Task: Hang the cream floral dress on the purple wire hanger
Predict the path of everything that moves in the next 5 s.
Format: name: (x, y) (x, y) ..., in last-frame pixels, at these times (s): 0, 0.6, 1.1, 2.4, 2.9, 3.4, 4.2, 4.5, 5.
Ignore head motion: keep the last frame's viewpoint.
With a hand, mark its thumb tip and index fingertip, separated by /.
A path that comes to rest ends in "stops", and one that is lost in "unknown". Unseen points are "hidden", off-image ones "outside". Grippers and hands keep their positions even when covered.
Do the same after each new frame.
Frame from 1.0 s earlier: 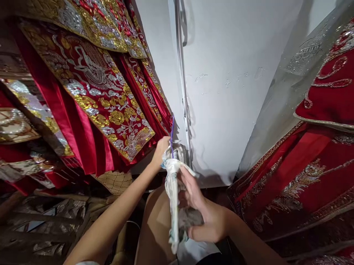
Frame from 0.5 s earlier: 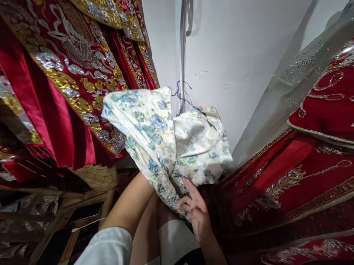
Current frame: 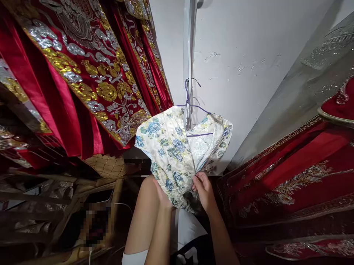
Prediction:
cream floral dress: (181, 156) (181, 150) (188, 150) (185, 152) (188, 169) (184, 187) (183, 156) (187, 158) (187, 165)
left hand: (167, 174)/(175, 171) (173, 184)/(165, 175) (188, 185)/(189, 191) (149, 157)/(155, 153) (190, 177)/(193, 181) (177, 183)/(175, 189) (153, 152)/(153, 151) (153, 149)/(152, 150) (150, 139)/(153, 144)
right hand: (192, 177)/(193, 181) (185, 181)/(184, 190) (186, 161)/(187, 171) (185, 178)/(186, 189) (200, 165)/(182, 167) (182, 175)/(188, 173) (211, 132)/(214, 137) (211, 134)/(214, 139) (207, 138)/(208, 143)

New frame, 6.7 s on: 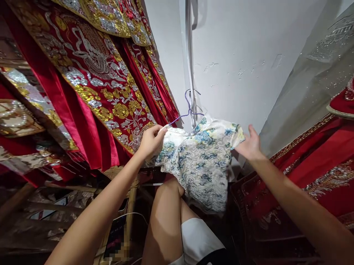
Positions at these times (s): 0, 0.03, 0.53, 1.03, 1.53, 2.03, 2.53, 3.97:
cream floral dress: (198, 160) (199, 160) (168, 200) (189, 157) (190, 156) (190, 159) (194, 155) (191, 148)
purple wire hanger: (192, 121) (193, 121) (139, 151) (201, 121) (189, 124) stops
left hand: (166, 129)/(164, 134) (166, 128)/(164, 134) (147, 121)/(158, 139) (169, 147)/(179, 151) (183, 179)/(180, 170) (190, 189)/(189, 188) (198, 193)/(195, 187) (143, 127)/(144, 129)
right hand: (246, 121)/(223, 125) (252, 116)/(225, 121) (191, 178)/(180, 152) (218, 137)/(224, 116) (194, 173)/(189, 148) (193, 183)/(195, 196) (195, 191)/(196, 204) (200, 152)/(204, 162)

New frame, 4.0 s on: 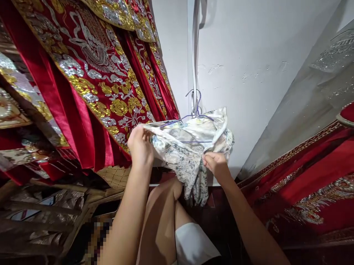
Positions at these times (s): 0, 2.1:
cream floral dress: (192, 151) (209, 208)
left hand: (143, 126)/(143, 128) (195, 188)/(199, 191)
right hand: (201, 156)/(205, 166) (197, 162)/(195, 163)

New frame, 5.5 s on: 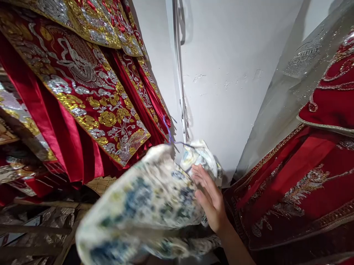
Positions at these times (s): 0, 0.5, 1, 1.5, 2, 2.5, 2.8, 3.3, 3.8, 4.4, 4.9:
cream floral dress: (155, 202) (176, 168) (180, 171) (178, 169) (187, 161) (192, 163) (190, 161) (180, 153) (191, 164) (200, 186) (193, 181)
right hand: (196, 189)/(196, 165) (198, 203)/(191, 200) (186, 193)/(195, 206) (190, 190)/(195, 200) (187, 199)/(189, 208) (189, 141)/(189, 149) (188, 142)/(187, 150) (185, 162)/(186, 169) (193, 192)/(194, 203) (201, 177)/(184, 184) (201, 146)/(200, 142)

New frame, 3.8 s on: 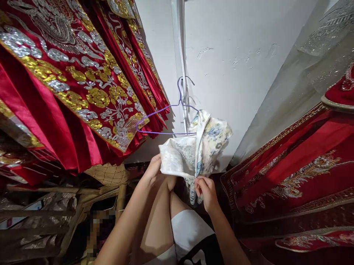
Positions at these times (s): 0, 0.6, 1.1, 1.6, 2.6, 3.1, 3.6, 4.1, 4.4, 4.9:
cream floral dress: (194, 151) (205, 172) (196, 167) (186, 164) (197, 154) (192, 152) (172, 175) (139, 212) (143, 210) (150, 209)
purple wire hanger: (176, 119) (176, 119) (176, 119) (176, 119) (185, 110) (182, 108) (166, 126) (126, 175) (141, 178) (146, 175)
right hand: (196, 177)/(197, 187) (206, 163)/(188, 170) (205, 133)/(204, 128) (206, 138)/(203, 137) unknown

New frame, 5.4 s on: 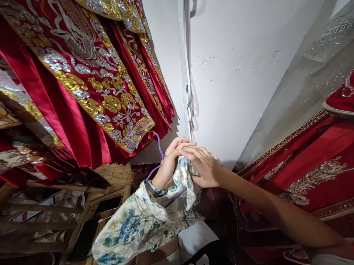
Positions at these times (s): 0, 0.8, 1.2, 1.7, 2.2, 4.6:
cream floral dress: (152, 213) (188, 155) (189, 152) (190, 153) (190, 150) (201, 198)
purple wire hanger: (163, 174) (199, 122) (188, 120) (191, 121) stops
right hand: (192, 174)/(178, 150) (223, 141)/(220, 115) (191, 165)/(189, 139) (194, 176)/(198, 189) (192, 184)/(198, 198) (202, 179)/(190, 186)

